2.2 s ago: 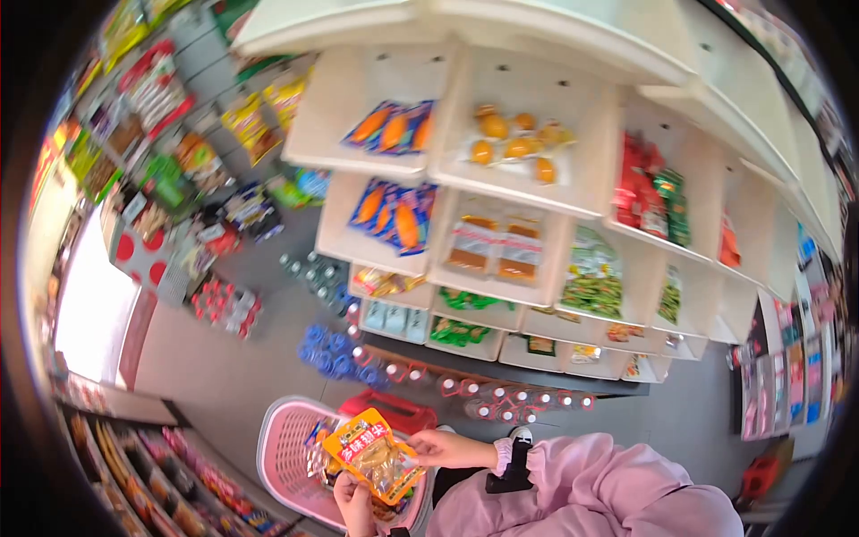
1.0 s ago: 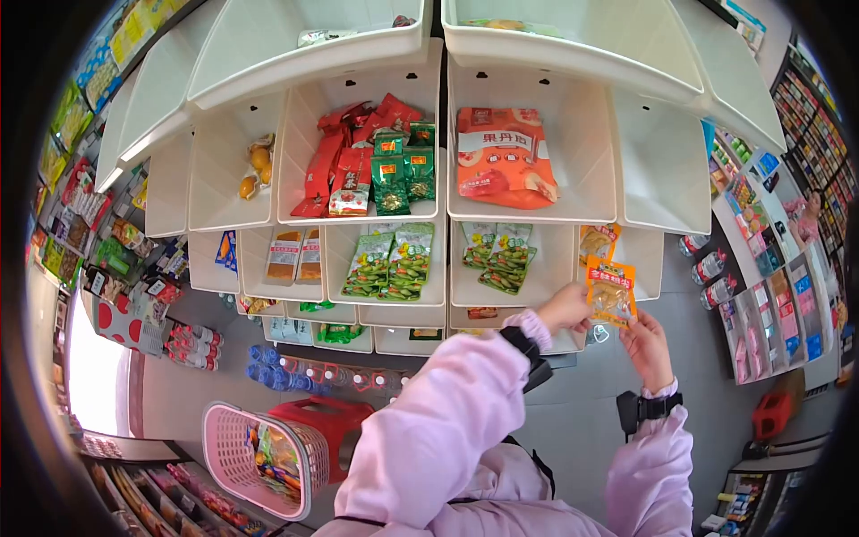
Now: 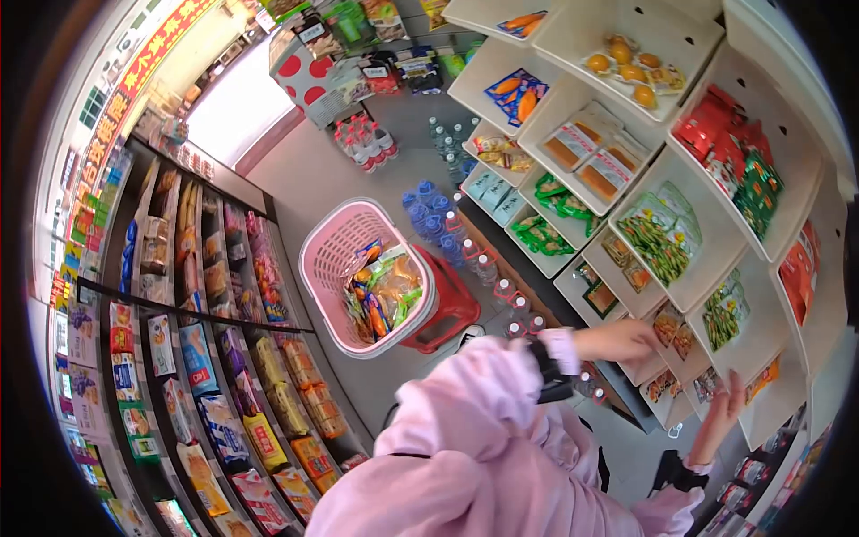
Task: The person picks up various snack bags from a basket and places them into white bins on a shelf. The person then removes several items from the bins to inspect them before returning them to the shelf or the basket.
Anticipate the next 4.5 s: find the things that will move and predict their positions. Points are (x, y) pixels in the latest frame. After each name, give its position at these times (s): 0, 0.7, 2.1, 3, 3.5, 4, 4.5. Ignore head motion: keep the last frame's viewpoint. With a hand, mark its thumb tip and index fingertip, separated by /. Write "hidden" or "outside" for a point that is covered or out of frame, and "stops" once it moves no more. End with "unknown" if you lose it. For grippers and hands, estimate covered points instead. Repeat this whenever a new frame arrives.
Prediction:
clear and green chicken foot pack: (396, 289) (394, 272) (664, 333) hidden hidden hidden hidden
left hand: (647, 353)/(654, 348) (387, 294)/(389, 289) (610, 274)/(612, 262) unknown
right hand: (725, 388)/(734, 374) (491, 283)/(486, 276) (631, 391)/(631, 367) unknown

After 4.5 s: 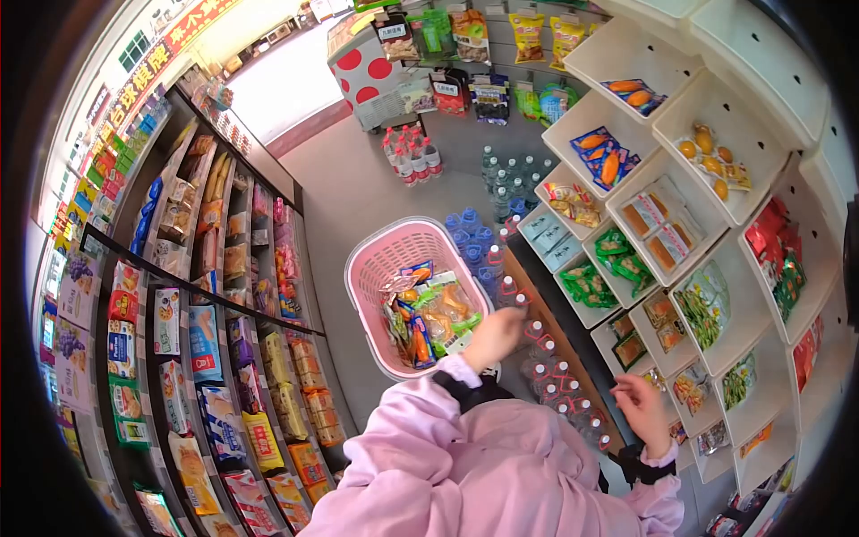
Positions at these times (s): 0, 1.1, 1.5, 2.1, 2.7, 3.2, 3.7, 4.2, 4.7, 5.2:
clear and green chicken foot pack: (450, 309) (457, 297) (501, 284) hidden hidden hidden hidden hidden hidden hidden
clear and green chicken foot pack: hidden hidden hidden hidden hidden hidden (446, 323) (446, 323) (447, 311) (492, 242)
left hand: (516, 325)/(522, 314) (454, 302)/(455, 303) (467, 310)/(475, 305) (781, 468)/(783, 465) unknown
right hand: (619, 395)/(619, 380) (544, 340)/(541, 333) (579, 378)/(572, 369) (781, 484)/(799, 455) unknown

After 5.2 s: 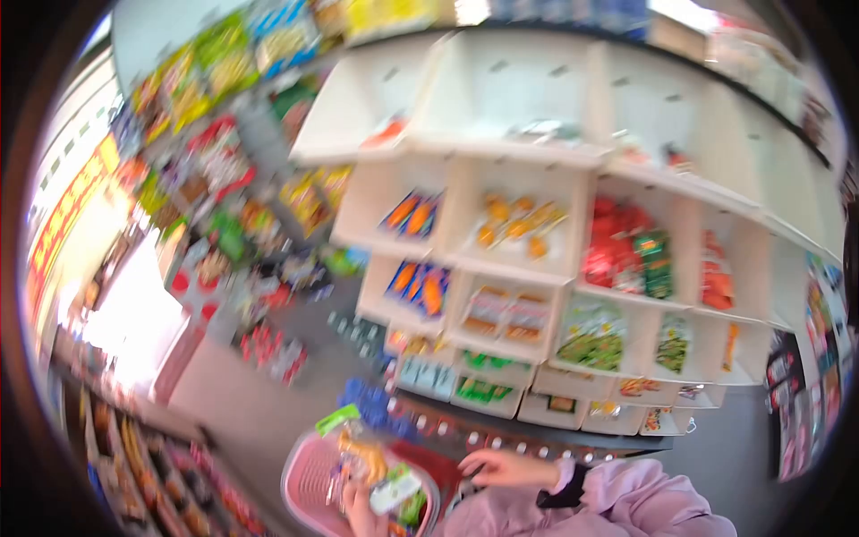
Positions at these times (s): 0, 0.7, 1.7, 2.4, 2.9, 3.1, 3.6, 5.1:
clear and green chicken foot pack: (366, 459) (807, 230) hidden hidden hidden hidden hidden hidden
clear pack of brown strips with red-white label: (336, 486) (336, 486) (336, 486) (336, 486) (337, 486) (338, 485) (367, 471) (523, 311)
left hand: (370, 493)/(371, 487) (775, 309)/(774, 266) (801, 201)/(796, 190) (363, 488)/(357, 486) (343, 489)/(347, 490) (341, 485)/(341, 484) (366, 496)/(364, 495) (361, 497)/(362, 492)
right hand: (475, 480)/(462, 467) (794, 305)/(797, 266) (787, 187)/(784, 176) (530, 439)/(525, 433) (470, 459)/(468, 455) (468, 466)/(467, 462) (452, 468)/(447, 463) (457, 395)/(450, 376)

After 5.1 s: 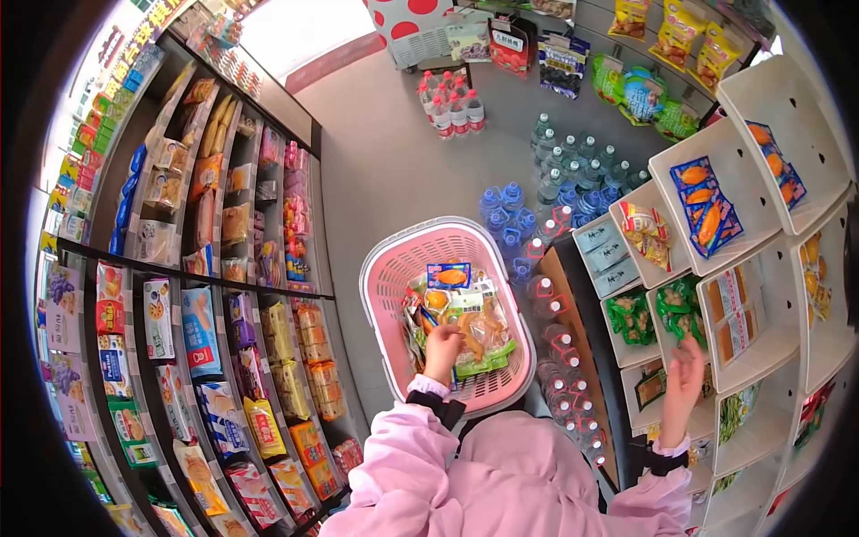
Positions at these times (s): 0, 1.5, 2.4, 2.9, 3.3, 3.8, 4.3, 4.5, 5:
small wrapped yellow egg snack: (436, 301) (650, 365) (833, 296) hidden hidden hidden hidden hidden hidden
green pea snack bag: hidden hidden hidden (407, 351) (414, 326) (520, 349) (720, 500) (712, 500) (742, 443)
left hand: (456, 336)/(461, 331) (642, 389)/(670, 349) (810, 334)/(812, 318) (512, 335)/(514, 323) (432, 343)/(428, 343) (501, 383)/(499, 375) (668, 535)/(692, 529) (688, 504)/(701, 484) (735, 445)/(735, 443)
right hand: (674, 363)/(687, 338) (642, 396)/(648, 362) (823, 322)/(829, 298) (635, 401)/(637, 382) (554, 397)/(547, 388) (563, 435)/(561, 408) (700, 511)/(698, 490) (698, 522)/(696, 507) (728, 483)/(736, 468)

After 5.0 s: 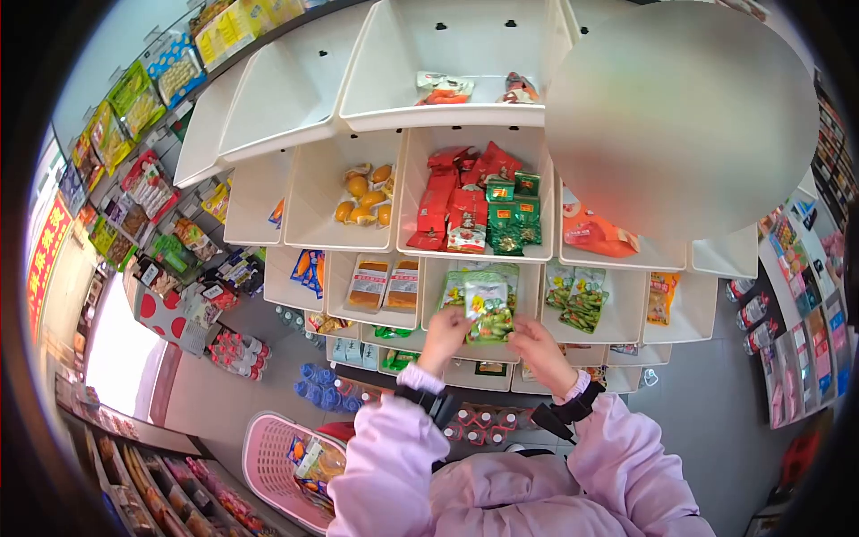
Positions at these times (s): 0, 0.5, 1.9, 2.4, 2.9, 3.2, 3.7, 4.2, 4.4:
clear pack of brown strips with red-white label: hidden hidden (287, 464) (365, 385) (380, 313) (382, 286) stops
left hand: (470, 321)/(471, 320) (505, 307)/(505, 300) (281, 474)/(279, 475) (352, 427)/(342, 411) (349, 322)/(355, 324) (360, 289)/(360, 293) (360, 308)/(358, 294) (306, 476)/(304, 471) (314, 481)/(312, 474)
right hand: (514, 334)/(513, 319) (526, 358)/(526, 336) (313, 455)/(309, 450) (362, 394)/(354, 393) (391, 332)/(387, 319) (382, 320)/(390, 301) (383, 358)/(382, 343) (327, 414)/(323, 410) (318, 426)/(313, 425)

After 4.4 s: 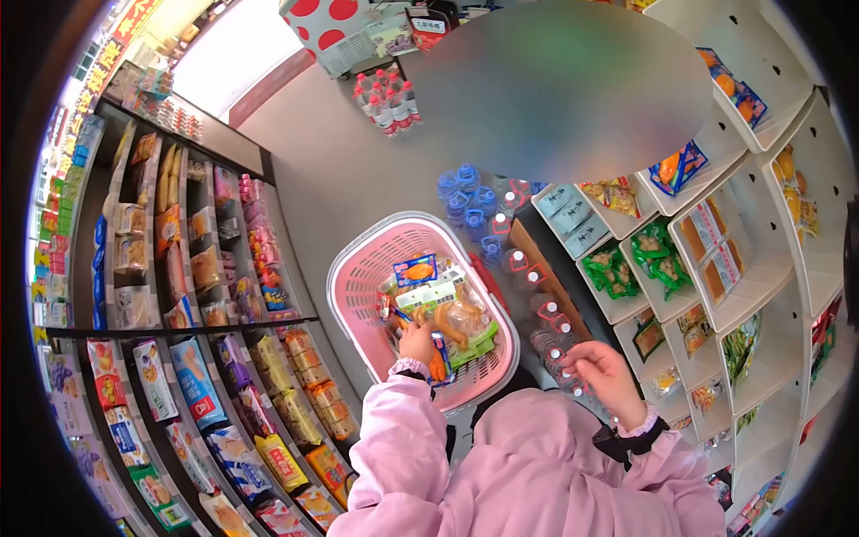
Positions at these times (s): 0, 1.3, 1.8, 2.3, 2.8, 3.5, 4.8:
blue packet with orange sausage: (438, 360) (742, 184) (747, 68) (726, 82) stops
clear pack of brown strips with red-white label: hidden hidden hidden hidden (380, 303) (392, 317) (745, 305)
left hand: (426, 339)/(429, 328) (771, 181)/(757, 157) (752, 71)/(741, 67) (769, 110)/(763, 97) (422, 310)/(418, 305) (412, 337)/(407, 341) (711, 290)/(705, 283)
right hand: (582, 364)/(574, 355) (787, 208)/(781, 199) (791, 110)/(788, 88) (804, 179)/(804, 141) (578, 326)/(569, 299) (533, 371)/(524, 354) (735, 326)/(729, 318)

